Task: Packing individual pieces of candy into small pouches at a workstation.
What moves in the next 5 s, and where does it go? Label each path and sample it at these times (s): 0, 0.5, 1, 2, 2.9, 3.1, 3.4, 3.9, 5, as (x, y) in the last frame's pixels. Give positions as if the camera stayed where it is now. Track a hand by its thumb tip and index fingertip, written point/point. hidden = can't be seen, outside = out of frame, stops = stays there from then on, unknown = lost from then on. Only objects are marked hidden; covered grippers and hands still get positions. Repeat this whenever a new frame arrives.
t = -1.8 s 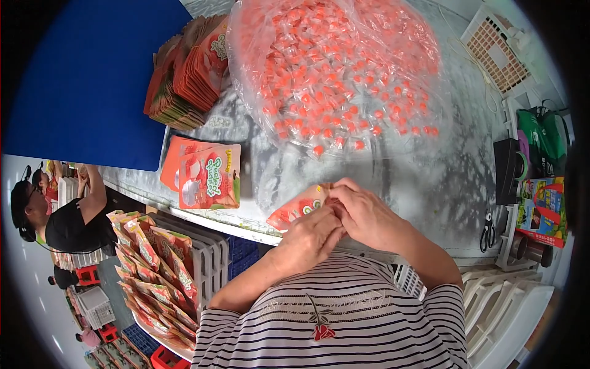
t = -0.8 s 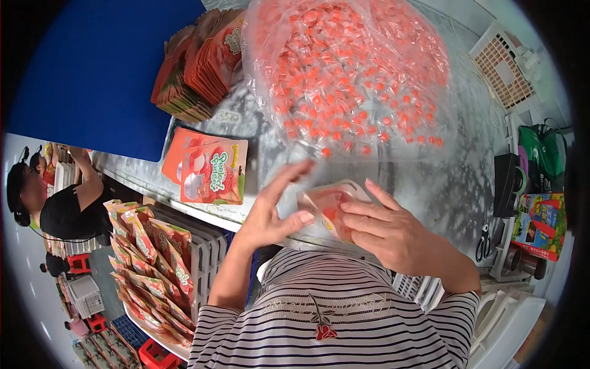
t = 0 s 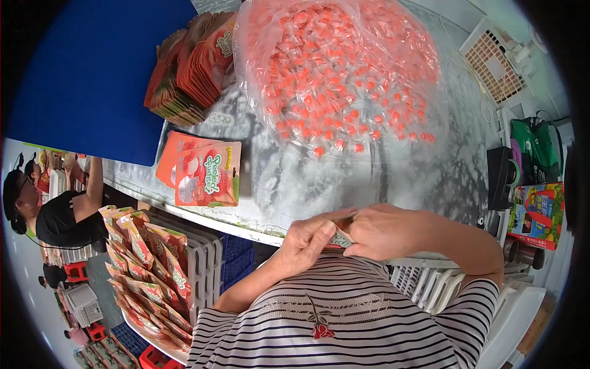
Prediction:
red Peeled Fudge pouch: (339, 234) (327, 218) (331, 216) (329, 215) (263, 198) (181, 236) (104, 322) (131, 304) hidden
red Peeled Fudge pouch: (208, 173) (208, 173) (208, 173) (208, 173) (208, 173) (208, 173) (208, 173) (208, 173) (268, 221)
left hand: (332, 225)/(346, 215) (302, 198)/(319, 209) (306, 186)/(313, 192) (309, 191)/(315, 193) (298, 225)/(243, 191) (205, 252)/(156, 238) (125, 327)/(105, 329) (140, 306)/(132, 306) (281, 225)/(291, 201)
right hand: (353, 253)/(363, 243) (354, 203)/(355, 175) (354, 193)/(350, 188) (350, 193)/(343, 187) (276, 227)/(269, 215) (244, 271)/(233, 261) (253, 247)/(247, 245) (292, 202)/(291, 200) (293, 222)/(310, 223)

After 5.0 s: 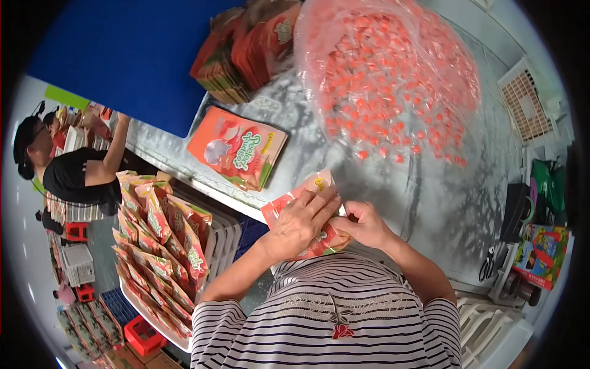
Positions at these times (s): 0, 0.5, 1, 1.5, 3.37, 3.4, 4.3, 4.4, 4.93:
red Peeled Fudge pouch: (306, 214) (319, 221) (316, 227) (319, 221) (345, 211) (345, 211) (338, 210) stops
handful of wrapped red candies: hidden hidden (406, 156) (409, 158) (380, 191) (375, 192) hidden hidden hidden
handful of wrapped red candies: hidden hidden hidden hidden (382, 148) (382, 148) (382, 148) (377, 147) (364, 147)
left hand: (317, 221)/(334, 198) (325, 242)/(338, 226) (340, 253)/(339, 245) (327, 233)/(326, 227) (359, 226)/(361, 216) (358, 227)/(361, 217) (344, 226)/(339, 223) stops
right hand: (329, 220)/(343, 223) (341, 228)/(342, 224) (352, 209)/(351, 208) (391, 167)/(402, 148) (388, 179)/(382, 169) (381, 180)/(377, 170) (376, 159)/(382, 144) (362, 154)/(373, 133) (346, 158)/(350, 141)

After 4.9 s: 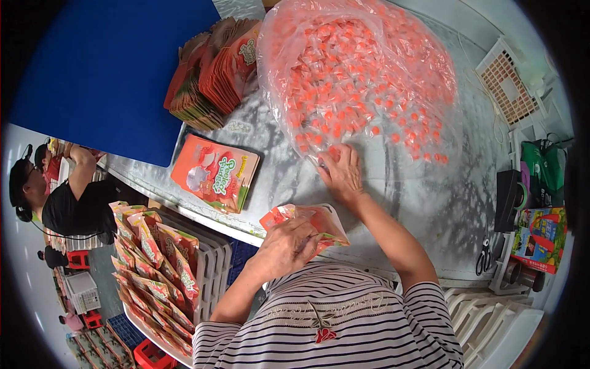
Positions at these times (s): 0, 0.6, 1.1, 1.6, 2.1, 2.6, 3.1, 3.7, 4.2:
red Peeled Fudge pouch: (306, 227) (306, 228) (307, 228) (306, 225) (292, 222) (294, 222) stops
handful of wrapped red candies: (334, 159) (345, 175) (344, 190) (374, 192) (323, 201) hidden hidden hidden hidden
left hand: (317, 241)/(313, 236) (317, 242)/(314, 236) (314, 242)/(310, 238) (316, 232)/(312, 228) (324, 238)/(323, 230) (318, 234)/(317, 227) (300, 235)/(296, 232) (304, 231)/(300, 228) (300, 234)/(296, 230)
right hand: (320, 171)/(322, 153) (326, 193)/(327, 170) (338, 201)/(344, 166) (359, 185)/(361, 188) (314, 194)/(326, 190) (320, 226)/(318, 213) (336, 147)/(334, 141) (345, 144)/(346, 129) (391, 159)/(384, 156)

